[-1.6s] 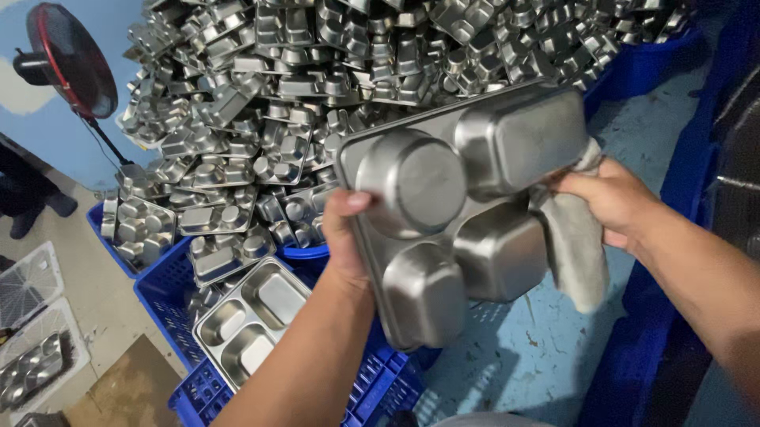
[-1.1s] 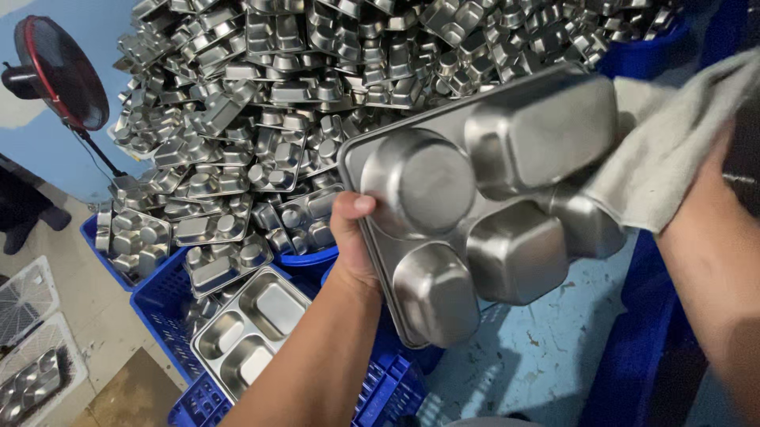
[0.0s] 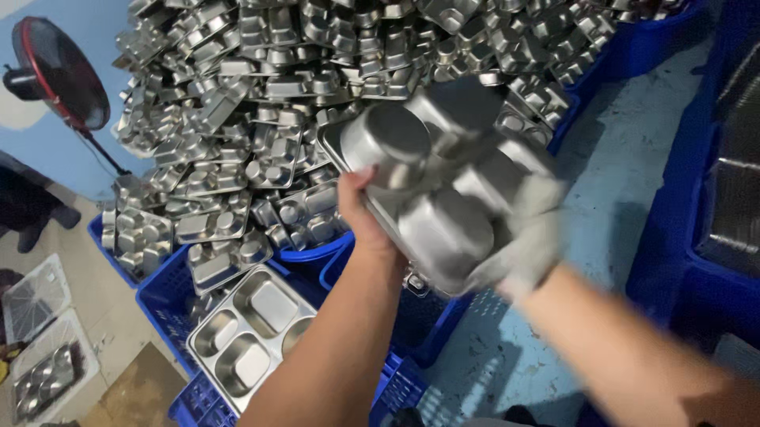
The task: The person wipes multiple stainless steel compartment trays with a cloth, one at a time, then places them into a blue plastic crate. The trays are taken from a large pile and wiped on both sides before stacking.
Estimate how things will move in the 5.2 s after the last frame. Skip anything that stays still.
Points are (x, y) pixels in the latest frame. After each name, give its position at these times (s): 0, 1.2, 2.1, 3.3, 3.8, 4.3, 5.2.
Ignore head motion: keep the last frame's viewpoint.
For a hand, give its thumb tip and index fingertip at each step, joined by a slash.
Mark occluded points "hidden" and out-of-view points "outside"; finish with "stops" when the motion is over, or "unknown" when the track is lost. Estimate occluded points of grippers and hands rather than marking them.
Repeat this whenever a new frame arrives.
stainless steel compartment tray: (439, 184) (461, 207) (287, 321) (257, 323) stops
light grey cloth: (528, 237) hidden (420, 334) (367, 336) (344, 309) (341, 298) (282, 277)
left hand: (362, 170)/(398, 140) (454, 258)/(432, 136) (392, 337)/(350, 280) (343, 357)/(318, 328) (340, 343)/(303, 326) (357, 345)/(306, 323) (299, 317)/(274, 314)
right hand: (526, 92)/(491, 106) (496, 136)/(458, 126) (405, 289)/(414, 285) (373, 375)/(366, 350) (348, 300)/(343, 293) (336, 356)/(335, 311) (283, 297)/(287, 274)

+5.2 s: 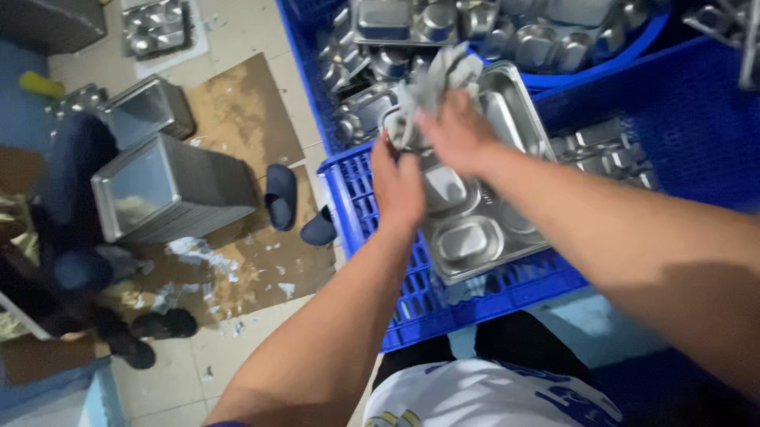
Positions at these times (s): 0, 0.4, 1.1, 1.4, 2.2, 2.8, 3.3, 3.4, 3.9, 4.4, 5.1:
light grey cloth: (437, 93) (464, 96) (438, 132) (479, 163) (470, 229) (459, 227) (461, 237) (442, 227) (445, 246) (509, 233) (642, 214)
left hand: (427, 159)/(397, 130) (427, 126)/(406, 105) (401, 122)/(414, 118) (425, 147)/(400, 141) (414, 197)/(400, 195) (413, 197)/(401, 203) (426, 212)/(400, 199) (423, 214)/(399, 199) (428, 220)/(404, 210) (413, 204)/(398, 202) (415, 194)/(379, 179)
right hand: (424, 119)/(442, 91) (417, 159)/(410, 120) (421, 166)/(422, 128) (441, 209)/(442, 183) (449, 299)/(448, 255) (446, 255)/(452, 245) (468, 247)/(477, 227) (452, 264)/(456, 230) (431, 297)/(448, 260) (461, 258)/(506, 228) (672, 198)/(645, 180)

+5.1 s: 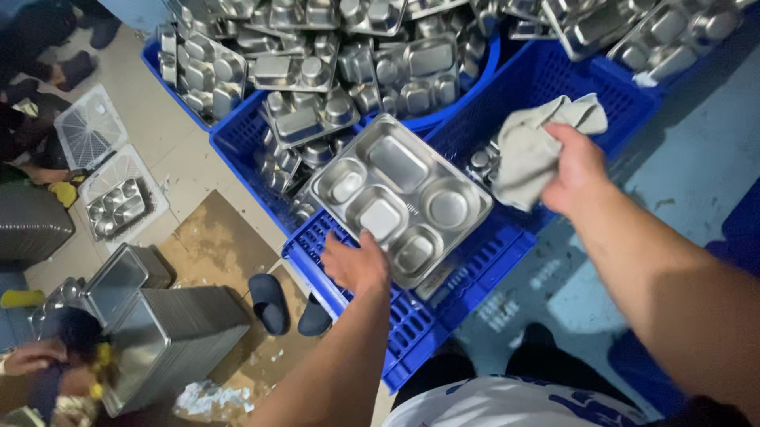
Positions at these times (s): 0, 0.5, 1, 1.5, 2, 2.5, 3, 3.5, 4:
light grey cloth: (537, 148) (626, 217) outside outside outside outside outside outside outside
left hand: (375, 229)/(343, 234) (610, 196)/(600, 200) (754, 120)/(748, 164) outside outside outside outside outside outside
right hand: (545, 127)/(523, 125) (661, 198)/(632, 188) outside outside outside outside outside outside outside

